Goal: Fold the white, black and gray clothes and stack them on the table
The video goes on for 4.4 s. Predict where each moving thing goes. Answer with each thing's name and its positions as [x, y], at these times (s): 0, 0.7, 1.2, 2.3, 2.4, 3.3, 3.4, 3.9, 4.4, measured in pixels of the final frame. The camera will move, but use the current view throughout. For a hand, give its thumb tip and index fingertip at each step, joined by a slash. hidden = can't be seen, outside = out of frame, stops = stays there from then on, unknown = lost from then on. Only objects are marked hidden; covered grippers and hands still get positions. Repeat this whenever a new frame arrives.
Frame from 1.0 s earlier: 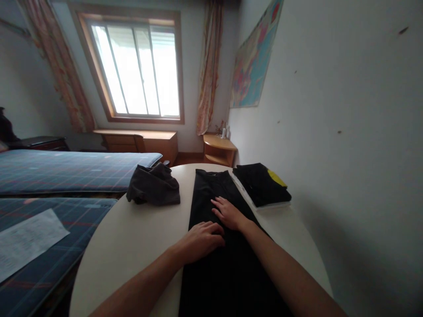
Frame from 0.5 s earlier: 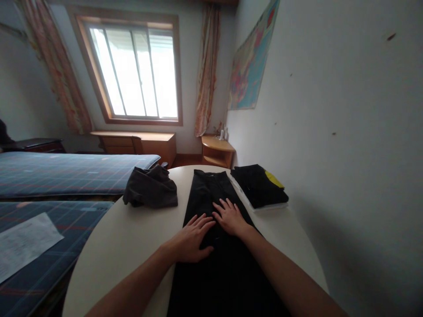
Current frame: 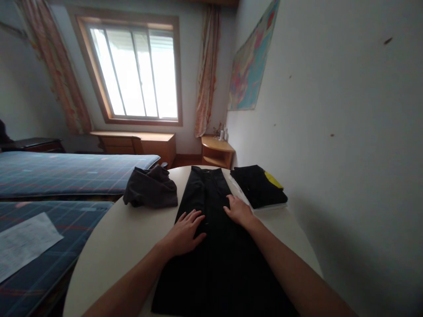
black trousers: [213, 227] [213, 231] [212, 232] [212, 234] [212, 234] [214, 236] [215, 237] [218, 241] [221, 248]
left hand: [205, 236]/[206, 217] [203, 236]/[210, 221] [203, 238]/[210, 221] [205, 243]/[211, 221] [206, 246]/[212, 222] [209, 263]/[216, 227] [210, 265]/[218, 230] [212, 272]/[221, 240] [217, 278]/[227, 245]
right hand: [225, 207]/[226, 198] [226, 218]/[227, 207] [220, 237]/[219, 228] [223, 219]/[215, 217] [224, 217]/[216, 215] [213, 218]/[211, 221] [213, 218]/[211, 219] [219, 219]/[218, 213] [219, 219]/[213, 215]

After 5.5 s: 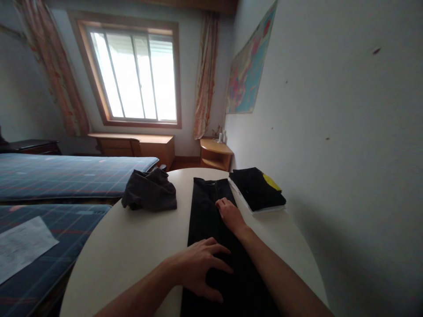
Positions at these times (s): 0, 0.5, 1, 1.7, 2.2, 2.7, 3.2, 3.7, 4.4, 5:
black trousers: [223, 243] [218, 240] [212, 226] [208, 211] [209, 211] [210, 212] [209, 208] [210, 212] [211, 213] [210, 209]
left hand: [223, 310]/[235, 277] [206, 266]/[224, 248] [209, 263]/[217, 233] [206, 260]/[208, 229] [204, 270]/[210, 265] [206, 271]/[213, 265] [204, 256]/[211, 255] [192, 248]/[202, 242] [190, 228]/[193, 222] [193, 206]/[191, 197]
right hand: [220, 206]/[216, 205] [214, 214]/[214, 205] [215, 208]/[216, 203] [210, 225]/[212, 214] [222, 254]/[216, 231] [221, 255]/[219, 239] [217, 268]/[216, 250] [223, 258]/[213, 240] [235, 226]/[229, 217] [231, 210]/[229, 198]

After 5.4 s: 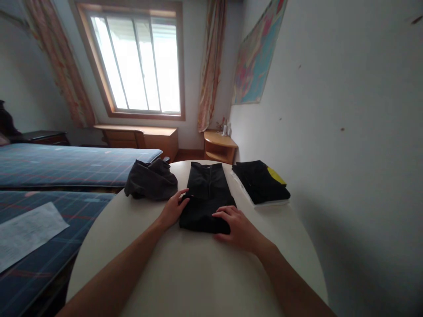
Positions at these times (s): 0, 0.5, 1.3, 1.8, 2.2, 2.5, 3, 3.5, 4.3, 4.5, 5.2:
black trousers: [209, 199] [212, 211] [212, 210] [212, 209] [213, 214] [215, 231] [214, 233] [218, 235] [218, 249] [217, 242] [213, 230]
left hand: [190, 199]/[190, 191] [191, 217]/[196, 205] [196, 198]/[194, 187] [186, 202]/[183, 208] [192, 215]/[189, 218] [197, 239]/[195, 227] [197, 244]/[197, 234] [203, 232]/[205, 228] [205, 250]/[213, 244] [209, 205]/[214, 203] [200, 212]/[203, 200]
right hand: [217, 234]/[212, 215] [216, 241]/[214, 240] [225, 202]/[221, 194] [215, 240]/[218, 227] [223, 254]/[219, 251] [222, 275]/[224, 269] [224, 244]/[224, 233] [231, 234]/[232, 232] [237, 254]/[233, 251] [234, 209]/[229, 209] [219, 224]/[217, 211]

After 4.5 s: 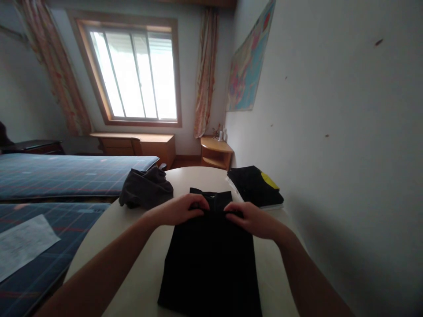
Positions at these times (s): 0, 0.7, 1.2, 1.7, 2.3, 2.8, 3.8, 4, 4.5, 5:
black trousers: [211, 250] [209, 238] [212, 260] [212, 260] [211, 258] [210, 259] [202, 247] [200, 254] [204, 260] [204, 259]
left hand: [203, 213]/[208, 211] [195, 220]/[199, 207] [193, 223]/[192, 216] [184, 227]/[186, 223] [187, 207]/[187, 200] [186, 210]/[185, 200] [176, 206]/[180, 198] [175, 211]/[182, 200] [179, 213]/[181, 209] [181, 214]/[181, 213]
right hand: [227, 217]/[223, 216] [214, 231]/[212, 218] [216, 222]/[218, 216] [223, 228]/[219, 223] [224, 211]/[221, 200] [223, 209]/[222, 202] [180, 310]/[169, 261] [201, 249]/[195, 231] [223, 217]/[224, 212] [227, 212]/[227, 212]

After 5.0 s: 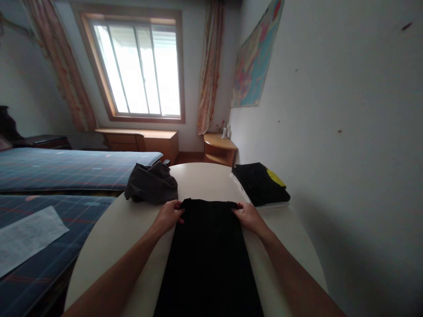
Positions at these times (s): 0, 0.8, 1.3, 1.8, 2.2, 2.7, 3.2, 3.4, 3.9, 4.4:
black trousers: [209, 254] [214, 227] [214, 232] [211, 229] [211, 228] [216, 230] [206, 235] stops
left hand: [186, 209]/[185, 208] [185, 217]/[183, 215] [181, 245]/[184, 239] [180, 215]/[185, 210] [180, 207]/[189, 206] [197, 239]/[211, 230] [200, 231]/[199, 229] [208, 261]/[219, 227] [206, 264]/[226, 243] [214, 264]/[229, 245]
right hand: [232, 208]/[232, 209] [245, 211]/[240, 208] [240, 228]/[231, 217] [228, 237]/[228, 230] [204, 262]/[197, 236] [237, 205]/[230, 200] [233, 219]/[227, 210] [230, 219]/[224, 211] [231, 218]/[221, 213] [218, 221]/[212, 211]

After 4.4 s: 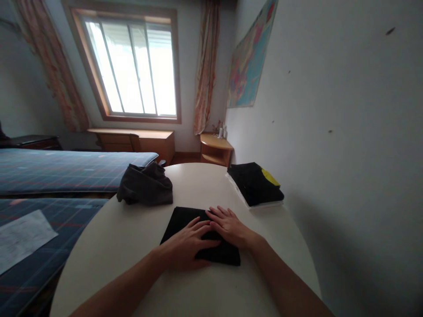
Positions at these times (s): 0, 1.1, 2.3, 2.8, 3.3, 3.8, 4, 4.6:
black trousers: [200, 235] [219, 224] [252, 175] [257, 177] stops
gray garment: [145, 185] [145, 185] [145, 185] [145, 184] [166, 192] [198, 197] [198, 200] [198, 207]
left hand: [208, 265]/[223, 245] [200, 236]/[208, 225] [197, 227]/[204, 221] [157, 201]/[159, 192] [180, 207]/[184, 205] [175, 211]/[176, 188] [173, 216]/[185, 195] [175, 205]/[168, 186]
right hand: [213, 221]/[206, 211] [228, 210]/[229, 202] [246, 173]/[250, 168] [217, 200]/[220, 192] [204, 225]/[202, 202] [242, 193]/[241, 187] [235, 203]/[233, 186] [232, 199]/[232, 206]

